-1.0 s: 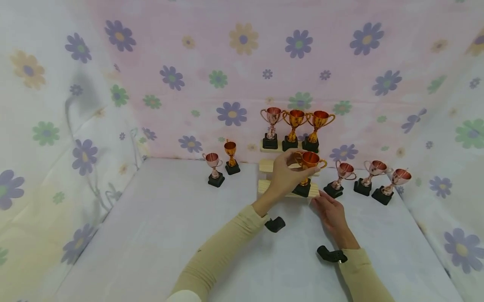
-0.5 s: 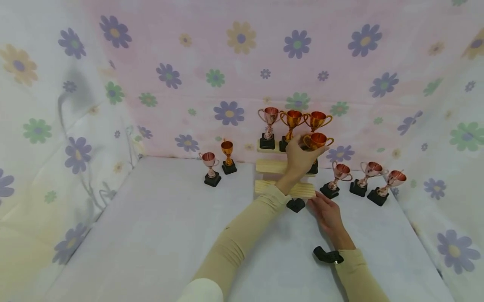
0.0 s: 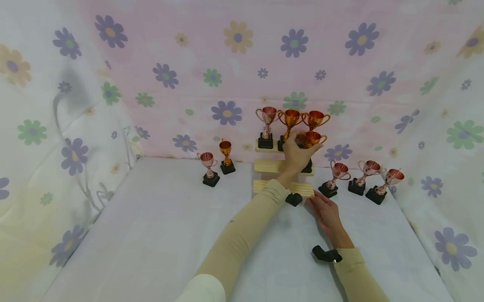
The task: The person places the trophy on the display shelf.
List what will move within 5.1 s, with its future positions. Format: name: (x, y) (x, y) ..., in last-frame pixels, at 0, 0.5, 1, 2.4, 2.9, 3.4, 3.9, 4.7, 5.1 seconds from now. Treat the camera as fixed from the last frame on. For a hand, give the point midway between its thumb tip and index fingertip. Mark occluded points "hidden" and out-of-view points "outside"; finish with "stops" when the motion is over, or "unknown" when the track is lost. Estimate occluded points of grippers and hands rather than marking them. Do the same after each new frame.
left hand: (311, 137) (313, 138) (311, 140) (222, 203) (185, 180) (191, 164) (197, 162) (203, 163) (205, 165)

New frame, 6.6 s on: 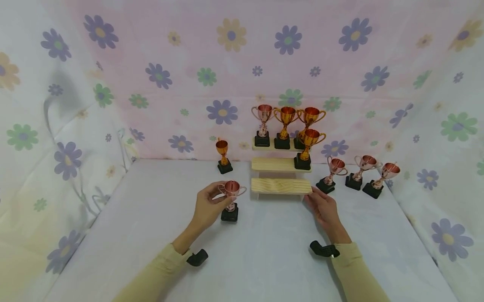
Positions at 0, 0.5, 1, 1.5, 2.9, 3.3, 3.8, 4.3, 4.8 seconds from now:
rose-copper trophy with black base: (231, 200) (265, 192) (283, 167) (286, 153) (285, 149) stops
left hand: (227, 190) (262, 183) (281, 158) (284, 143) (259, 161) (236, 181) (211, 184) (205, 173) (205, 159)

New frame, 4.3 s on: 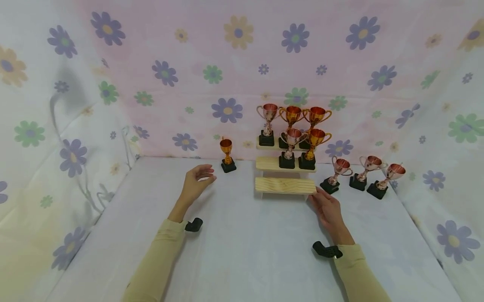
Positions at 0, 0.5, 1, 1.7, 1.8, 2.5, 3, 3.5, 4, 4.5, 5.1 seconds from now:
gold trophy with black base: (227, 155) (227, 155) (229, 155) (229, 154) (229, 154) (228, 154) (229, 157) (225, 162) (229, 164) (242, 155) (261, 149)
left hand: (210, 172) (209, 158) (222, 150) (225, 144) (224, 145) (224, 142) (222, 145) (218, 151) (222, 152) (235, 143) (255, 134)

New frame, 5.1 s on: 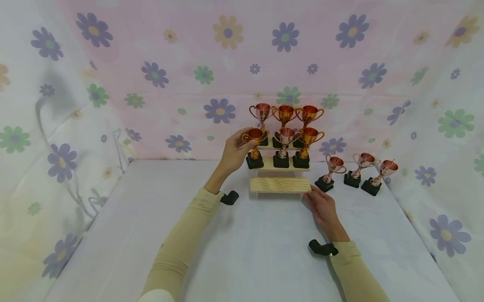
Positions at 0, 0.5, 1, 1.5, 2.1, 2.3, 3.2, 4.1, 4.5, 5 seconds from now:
left hand: (249, 134) (256, 133) (258, 132) (247, 143) (235, 175) (239, 182) (247, 186) stops
right hand: (306, 187) (305, 187) (305, 187) (306, 187) (309, 198) (324, 202) (336, 173) (326, 167) (326, 163) (327, 161)

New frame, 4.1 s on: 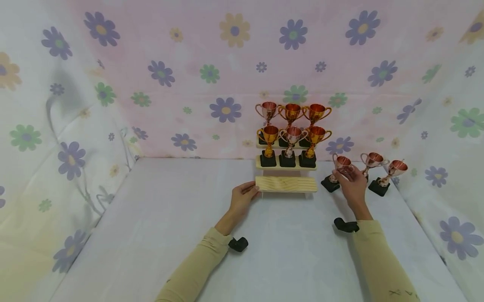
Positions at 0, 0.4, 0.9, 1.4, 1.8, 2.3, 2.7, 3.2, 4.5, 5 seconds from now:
rose-copper trophy with black base: (337, 174) (337, 174) (337, 174) (338, 172) (337, 170) (327, 173) (303, 172) (279, 173) (269, 172) (269, 172)
right hand: (333, 166) (333, 163) (334, 160) (335, 159) (334, 158) (320, 160) (299, 161) (275, 160) (278, 165) (376, 168)

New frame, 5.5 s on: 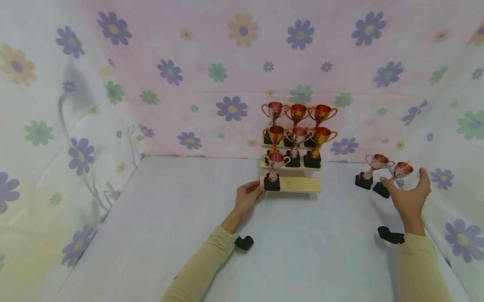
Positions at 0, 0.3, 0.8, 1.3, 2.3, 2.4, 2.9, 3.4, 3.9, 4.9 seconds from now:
rose-copper trophy with black base: (392, 180) (393, 179) (393, 180) (405, 183) (349, 179) (339, 178) (310, 177) (299, 173) stops
right hand: (399, 172) (391, 168) (394, 166) (408, 172) (350, 168) (340, 168) (310, 168) (298, 163) (296, 160) (315, 165)

